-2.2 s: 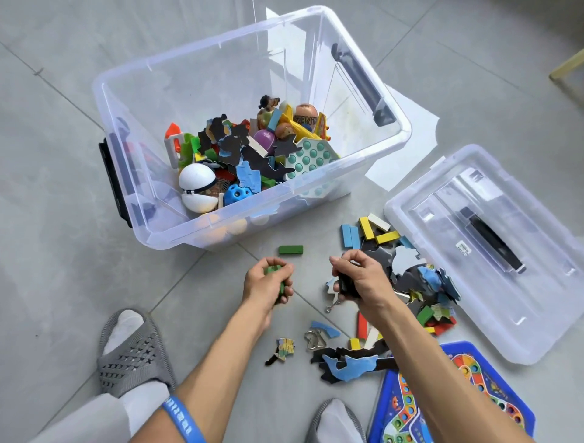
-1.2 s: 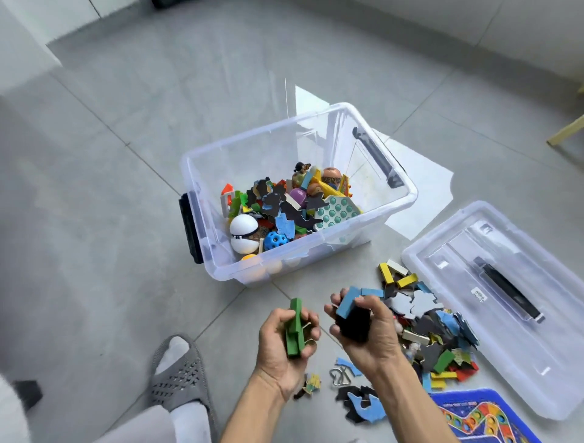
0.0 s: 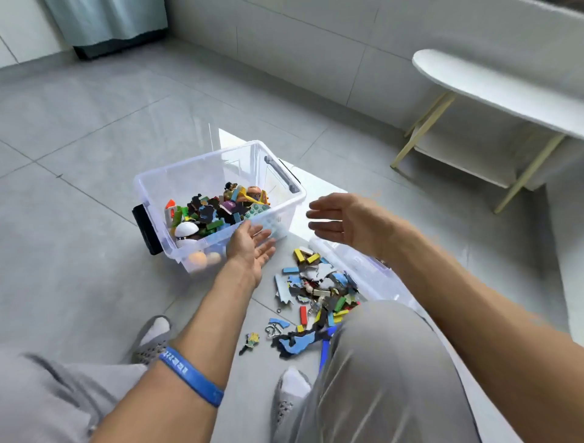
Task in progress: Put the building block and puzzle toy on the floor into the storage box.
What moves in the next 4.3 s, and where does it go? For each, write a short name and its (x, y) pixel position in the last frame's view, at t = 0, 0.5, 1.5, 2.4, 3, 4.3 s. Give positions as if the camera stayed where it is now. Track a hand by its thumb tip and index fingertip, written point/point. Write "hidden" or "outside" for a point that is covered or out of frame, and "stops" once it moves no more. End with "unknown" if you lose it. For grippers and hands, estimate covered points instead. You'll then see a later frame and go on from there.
small yellow figure puzzle piece: (251, 341) (250, 341) (249, 340) (281, 334) (272, 336) hidden
large blue and black puzzle pieces: (297, 343) (297, 343) (294, 336) (316, 325) (313, 334) (216, 225)
left hand: (253, 222)/(270, 228) (284, 282)/(293, 290) (255, 341)/(249, 334) (284, 333)/(282, 325) (273, 338)/(270, 330) (253, 266)/(251, 263)
right hand: (325, 204)/(314, 211) (368, 254)/(359, 257) (299, 342)/(304, 337) (307, 331)/(310, 331) (302, 338)/(304, 337) (296, 262)/(288, 264)

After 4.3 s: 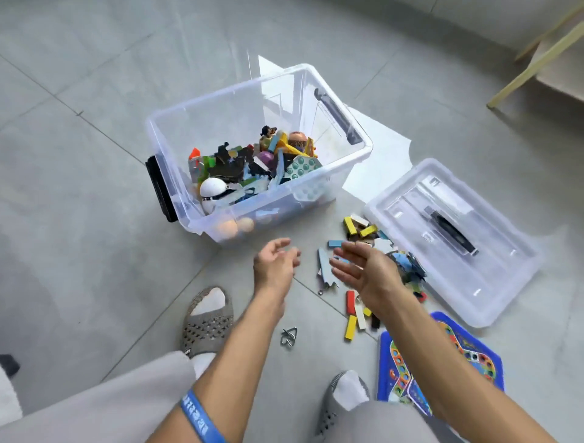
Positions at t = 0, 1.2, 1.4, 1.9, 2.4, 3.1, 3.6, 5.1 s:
light blue puzzle pieces: (326, 266) (339, 273) (350, 279) (317, 282) (305, 274) (312, 268) (339, 266) (283, 236)
black and blue puzzle pieces: hidden hidden hidden (380, 248) (368, 249) (354, 251) (379, 258) (328, 245)
left hand: (294, 249)/(291, 243) (340, 282)/(347, 269) (366, 272)/(368, 273) (329, 280)/(337, 267) (328, 263)/(326, 261) (327, 266)/(321, 266) (354, 265)/(345, 262) (304, 222)/(306, 200)
right hand: (352, 247)/(340, 248) (379, 275)/(379, 272) (361, 279)/(358, 262) (423, 261)/(420, 257) (359, 240)/(366, 241) (357, 252)/(363, 245) (375, 253)/(373, 253) (335, 232)/(333, 209)

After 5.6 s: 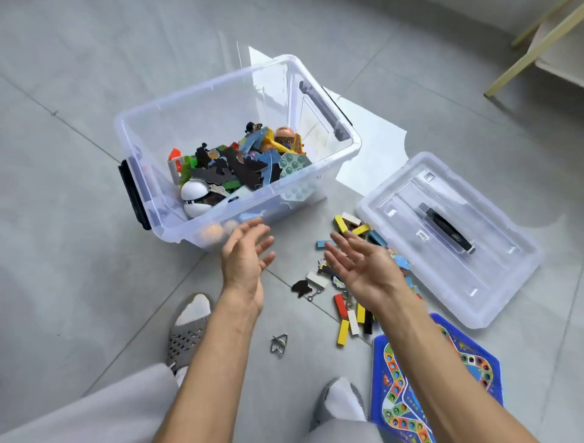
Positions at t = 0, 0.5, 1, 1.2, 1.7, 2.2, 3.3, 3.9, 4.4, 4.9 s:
metal ring puzzle: (278, 344) (288, 336) (317, 317) (321, 315) (310, 316) (308, 308) (292, 307) (229, 168) (232, 160) (232, 160)
left hand: (263, 229)/(263, 220) (295, 339)/(287, 328) (325, 321)/(315, 300) (324, 316)/(323, 300) (308, 321)/(316, 308) (305, 283)/(318, 295) (292, 291)/(302, 289) (207, 163)/(239, 171) (298, 289)/(300, 281) (321, 277)/(325, 269)
right hand: (345, 245)/(339, 236) (345, 354)/(344, 341) (350, 299)/(349, 294) (348, 298)/(350, 298) (346, 294)/(352, 299) (320, 300)/(318, 300) (302, 296)/(302, 299) (312, 287)/(308, 292) (357, 326)/(354, 322) (336, 331)/(347, 321)

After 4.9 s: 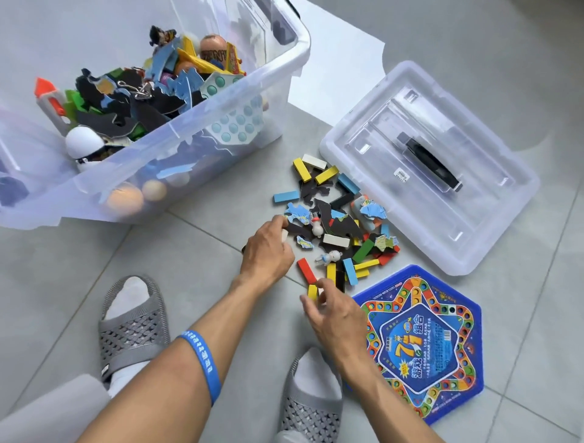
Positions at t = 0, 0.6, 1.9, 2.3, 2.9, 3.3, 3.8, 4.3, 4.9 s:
red wooden block: (307, 271) (306, 261) (315, 297) (303, 297) (284, 299) (271, 300) (129, 103) (128, 113) (128, 113)
yellow, black and blue blocks: (313, 292) (329, 308) (368, 295) (364, 276) (375, 309) (318, 284) (161, 57) (136, 100) (136, 100)
left hand: (280, 240)/(284, 229) (309, 260)/(299, 253) (333, 273)/(327, 273) (333, 278)/(324, 268) (337, 279)/(319, 264) (270, 272)/(270, 255) outside/(43, 89) (278, 232)/(291, 242) (289, 202)/(284, 202)
right hand: (302, 299)/(315, 286) (331, 313)/(329, 297) (369, 276)/(372, 279) (354, 275)/(359, 268) (366, 286)/(364, 280) (316, 265)/(299, 262) (173, 52)/(158, 94) (345, 282)/(336, 281) (371, 259)/(369, 251)

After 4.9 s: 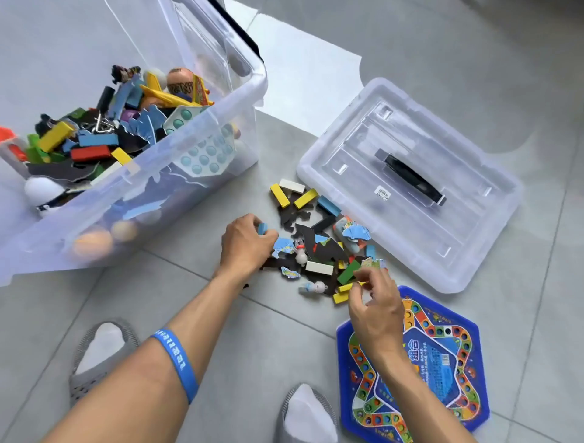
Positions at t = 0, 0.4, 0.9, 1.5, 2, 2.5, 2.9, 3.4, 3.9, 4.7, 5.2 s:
blue, yellow and white blocks: (262, 228) (276, 192) (256, 192) (270, 262) (290, 273) (309, 284) (318, 277) (328, 268) (275, 283) (173, 205) (84, 128)
yellow, green and red blocks: (344, 293) (341, 298) (344, 297) (366, 293) (351, 283) (381, 306) (374, 281) (387, 284) (353, 298) (217, 194) (114, 102)
left hand: (268, 230)/(263, 230) (278, 213)/(288, 192) (250, 208)/(263, 207) (287, 247)/(294, 248) (317, 276)/(317, 272) (327, 266)/(326, 266) (354, 255)/(339, 236) (336, 265)/(331, 263) (281, 279)/(286, 271) (12, 142)/(76, 146) outside/(50, 151)
right hand: (357, 285)/(354, 277) (342, 305)/(343, 290) (338, 294)/(343, 287) (353, 276)/(357, 278) (341, 279)/(343, 275) (369, 289)/(375, 290) (364, 279)/(385, 269) (384, 284)/(379, 271) (343, 308)/(345, 295) (103, 155)/(109, 155) (191, 197)/(168, 188)

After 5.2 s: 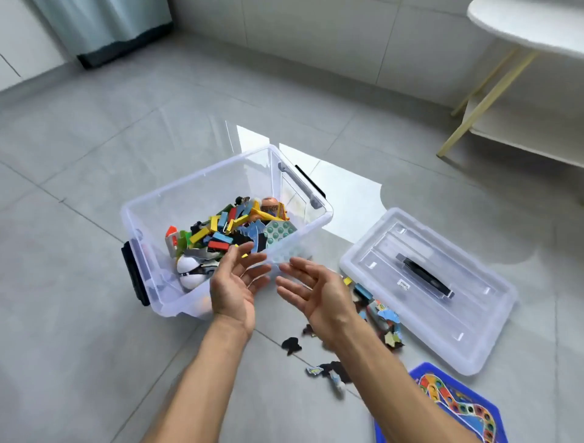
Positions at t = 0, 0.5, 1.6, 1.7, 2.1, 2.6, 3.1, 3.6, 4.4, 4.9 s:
white, yellow, blue and green blocks: hidden (340, 278) (338, 304) (342, 305) (349, 311) (369, 316) (355, 313) (340, 316) (329, 326) (322, 333)
red and blue blocks: hidden hidden hidden (366, 358) (366, 358) (366, 357) (396, 353) (385, 330) (371, 300) (354, 300)
left hand: (237, 249)/(256, 247) (326, 323)/(327, 318) (327, 312)/(333, 302) (335, 314)/(338, 305) (343, 316)/(343, 312) (366, 320)/(371, 316) (355, 319)/(349, 319) (353, 313)/(346, 312) (341, 352)/(349, 345) (332, 320)/(330, 319)
right hand: (305, 271)/(291, 266) (385, 345)/(383, 334) (373, 345)/(379, 343) (383, 343)/(383, 341) (394, 332)/(394, 333) (362, 361)/(362, 356) (392, 332)/(388, 337) (364, 325)/(372, 331) (371, 301)/(369, 300) (372, 313)/(362, 296)

